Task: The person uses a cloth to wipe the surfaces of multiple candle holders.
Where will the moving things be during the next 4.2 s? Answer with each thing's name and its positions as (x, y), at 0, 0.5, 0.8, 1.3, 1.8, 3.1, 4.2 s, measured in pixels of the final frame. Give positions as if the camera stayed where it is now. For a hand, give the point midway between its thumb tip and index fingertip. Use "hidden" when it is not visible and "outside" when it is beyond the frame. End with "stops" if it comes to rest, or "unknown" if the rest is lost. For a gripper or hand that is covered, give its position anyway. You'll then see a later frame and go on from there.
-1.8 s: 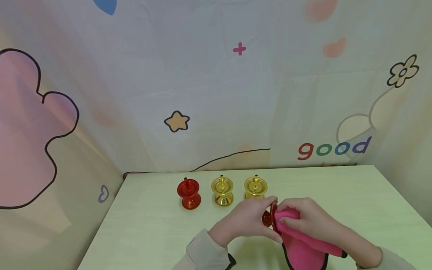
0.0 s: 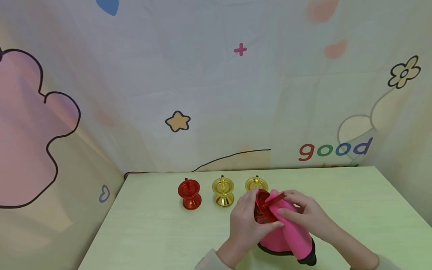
red candle holder: (264, 208) (266, 211) (269, 220) (269, 223) (269, 227) (269, 215) (269, 222)
pink cloth with black edging: (288, 229) (291, 238) (300, 239) (300, 240) (300, 243) (298, 238) (302, 240)
left hand: (271, 201) (273, 204) (276, 212) (275, 213) (272, 209) stops
right hand: (273, 199) (271, 199) (274, 202) (275, 207) (276, 209) (278, 200) (277, 204)

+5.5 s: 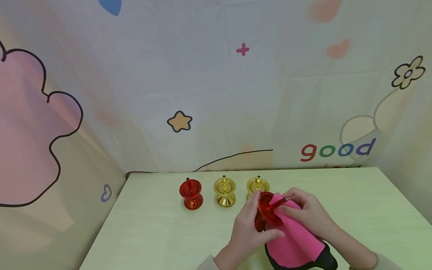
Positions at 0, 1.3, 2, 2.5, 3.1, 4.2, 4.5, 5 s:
red candle holder: (268, 211) (275, 229) (254, 206) (254, 204) (262, 212) (267, 212) (269, 219) (266, 213)
pink cloth with black edging: (296, 238) (306, 237) (288, 223) (283, 235) (289, 236) (291, 234) (296, 237) (292, 237)
left hand: (269, 203) (277, 216) (251, 191) (251, 189) (255, 197) (255, 190) (259, 191) (264, 197)
right hand: (275, 198) (275, 208) (283, 197) (273, 206) (275, 202) (278, 197) (278, 200) (275, 201)

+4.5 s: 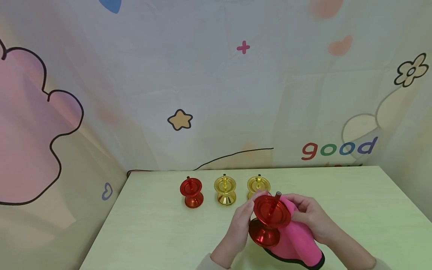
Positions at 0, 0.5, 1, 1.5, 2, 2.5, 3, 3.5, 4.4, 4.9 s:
red candle holder: (269, 218) (266, 212) (272, 215) (271, 208) (272, 210) (271, 208) (271, 206) (274, 209) (285, 213) (286, 205)
pink cloth with black edging: (296, 236) (292, 236) (296, 237) (293, 234) (296, 235) (294, 233) (294, 230) (298, 231) (325, 232) (381, 218)
left hand: (259, 190) (264, 196) (267, 196) (270, 196) (265, 195) (267, 194) (263, 192) (274, 197) (282, 196) (283, 188)
right hand: (278, 199) (275, 199) (281, 200) (280, 196) (281, 197) (279, 196) (279, 193) (283, 195) (308, 198) (363, 184)

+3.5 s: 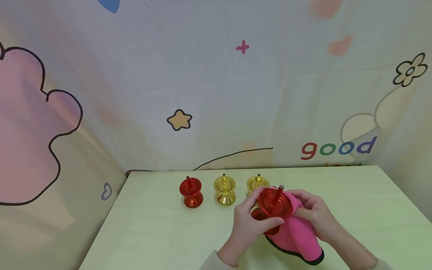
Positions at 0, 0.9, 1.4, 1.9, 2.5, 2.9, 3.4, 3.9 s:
red candle holder: (273, 208) (284, 213) (285, 205) (284, 204) (287, 207) (291, 202) (291, 197) (293, 192)
pink cloth with black edging: (298, 230) (325, 231) (380, 218) (408, 215) (366, 222) stops
left hand: (273, 196) (281, 196) (282, 188) (282, 189) (283, 192) (289, 188) (291, 184) (293, 181)
right hand: (283, 195) (307, 198) (363, 184) (382, 184) (341, 191) (336, 194) (334, 198) (334, 199)

